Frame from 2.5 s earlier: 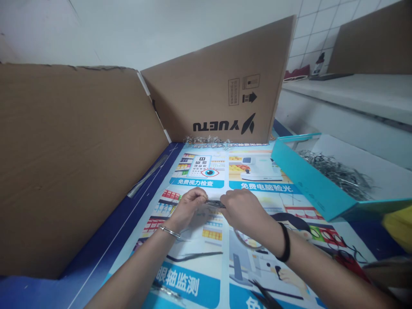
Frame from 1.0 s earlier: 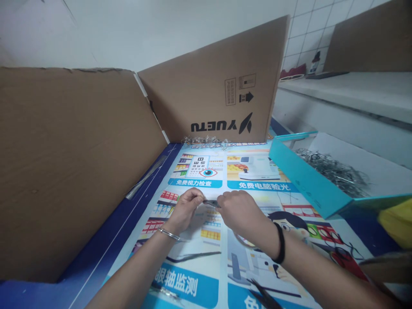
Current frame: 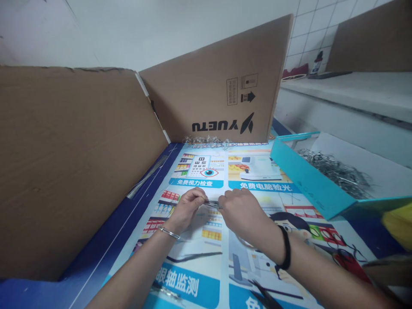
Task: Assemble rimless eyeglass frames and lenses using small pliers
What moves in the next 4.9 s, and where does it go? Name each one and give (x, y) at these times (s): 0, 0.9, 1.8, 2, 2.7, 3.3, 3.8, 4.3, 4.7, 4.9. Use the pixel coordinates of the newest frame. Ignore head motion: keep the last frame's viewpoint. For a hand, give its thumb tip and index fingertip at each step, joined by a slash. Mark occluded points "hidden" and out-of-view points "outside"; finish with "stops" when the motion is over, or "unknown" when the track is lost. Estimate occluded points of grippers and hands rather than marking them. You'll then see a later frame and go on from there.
small dark pliers: (218, 204) (219, 204) (220, 205) (219, 205) (233, 198) (229, 201) (234, 198) (227, 201) stops
left hand: (204, 199)/(204, 200) (205, 199)/(204, 201) (205, 199)/(204, 202) (205, 199)/(205, 201) (194, 197)/(193, 200) (195, 198)/(195, 201) (202, 192)/(201, 196) (203, 194)/(202, 198) (204, 195)/(203, 199) (205, 196)/(204, 200)
right hand: (222, 206)/(224, 208) (222, 207)/(227, 210) (219, 210)/(225, 211) (218, 210)/(225, 210) (231, 200)/(239, 203) (229, 204)/(235, 205) (236, 202)/(241, 201) (229, 204)/(233, 204) stops

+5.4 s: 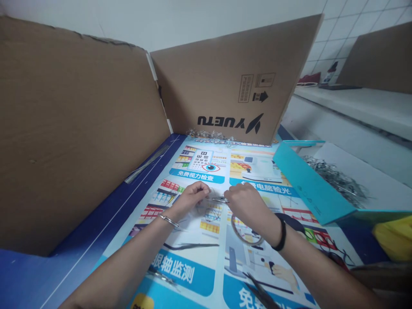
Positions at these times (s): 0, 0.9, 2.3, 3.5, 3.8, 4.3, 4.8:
small dark pliers: (224, 200) (226, 195) stops
right hand: (232, 201)/(232, 204) (224, 196)/(228, 200) (219, 194)/(217, 195) (221, 194)/(221, 197) (218, 196)/(218, 198) stops

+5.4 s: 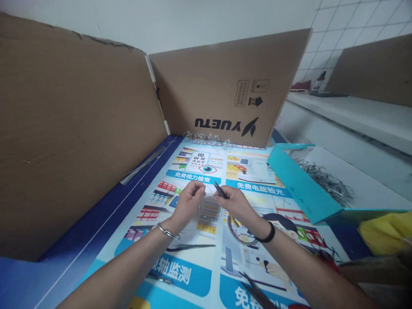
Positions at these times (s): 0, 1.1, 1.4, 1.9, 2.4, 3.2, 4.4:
small dark pliers: (222, 193) (221, 195) (221, 195) (230, 185) (224, 198) stops
right hand: (215, 197)/(217, 200) (214, 199)/(217, 203) (214, 199)/(217, 203) (220, 188)/(217, 182) (223, 200)/(228, 201) (220, 204)/(224, 205) (221, 205)/(230, 211)

